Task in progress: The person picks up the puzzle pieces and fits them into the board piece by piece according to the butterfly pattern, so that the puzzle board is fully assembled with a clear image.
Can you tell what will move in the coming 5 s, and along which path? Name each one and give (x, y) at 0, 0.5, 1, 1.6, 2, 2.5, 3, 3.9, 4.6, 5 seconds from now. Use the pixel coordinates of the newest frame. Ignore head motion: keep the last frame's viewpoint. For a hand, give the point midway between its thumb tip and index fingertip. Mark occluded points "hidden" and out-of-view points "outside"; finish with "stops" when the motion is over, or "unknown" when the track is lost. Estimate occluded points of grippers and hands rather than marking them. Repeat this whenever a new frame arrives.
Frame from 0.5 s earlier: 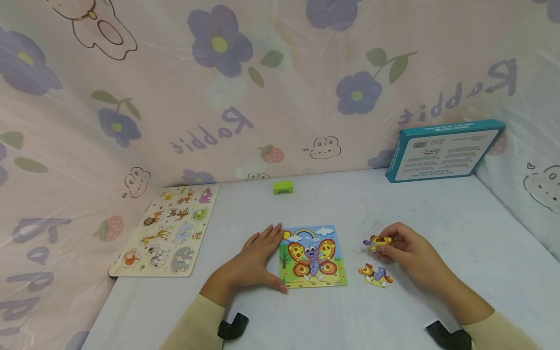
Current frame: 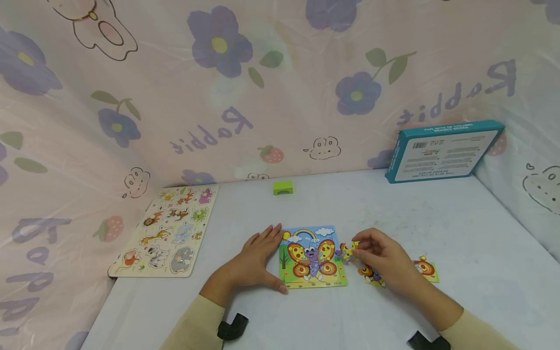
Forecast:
yellow butterfly upper wing puzzle piece: (347, 250) (327, 250) stops
purple butterfly body puzzle piece: (373, 276) (373, 276) (373, 276) (373, 276) (373, 276) (373, 276) (376, 275) (347, 265) (310, 270) (309, 270)
right hand: (357, 248) (335, 248) (332, 253) (325, 269) (353, 245) (382, 241) (373, 278) (353, 265) (327, 269) (323, 269)

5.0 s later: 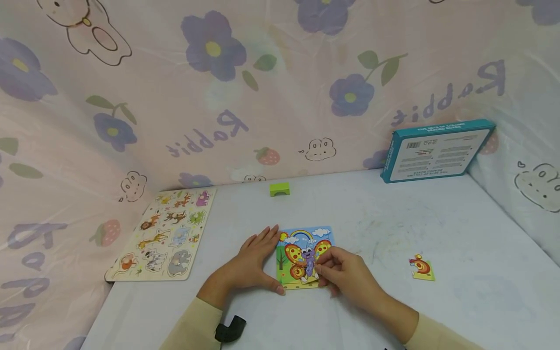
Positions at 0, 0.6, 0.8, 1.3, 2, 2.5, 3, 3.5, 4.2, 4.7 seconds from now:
red butterfly lower wing puzzle piece: (422, 268) (422, 268) (422, 268) (422, 268) (422, 268) (422, 268) (422, 268) (413, 263) (353, 270) (327, 268)
right hand: (319, 269) (318, 272) (317, 274) (309, 294) (383, 249) (432, 231) (420, 269) (411, 259) (359, 268) (335, 264)

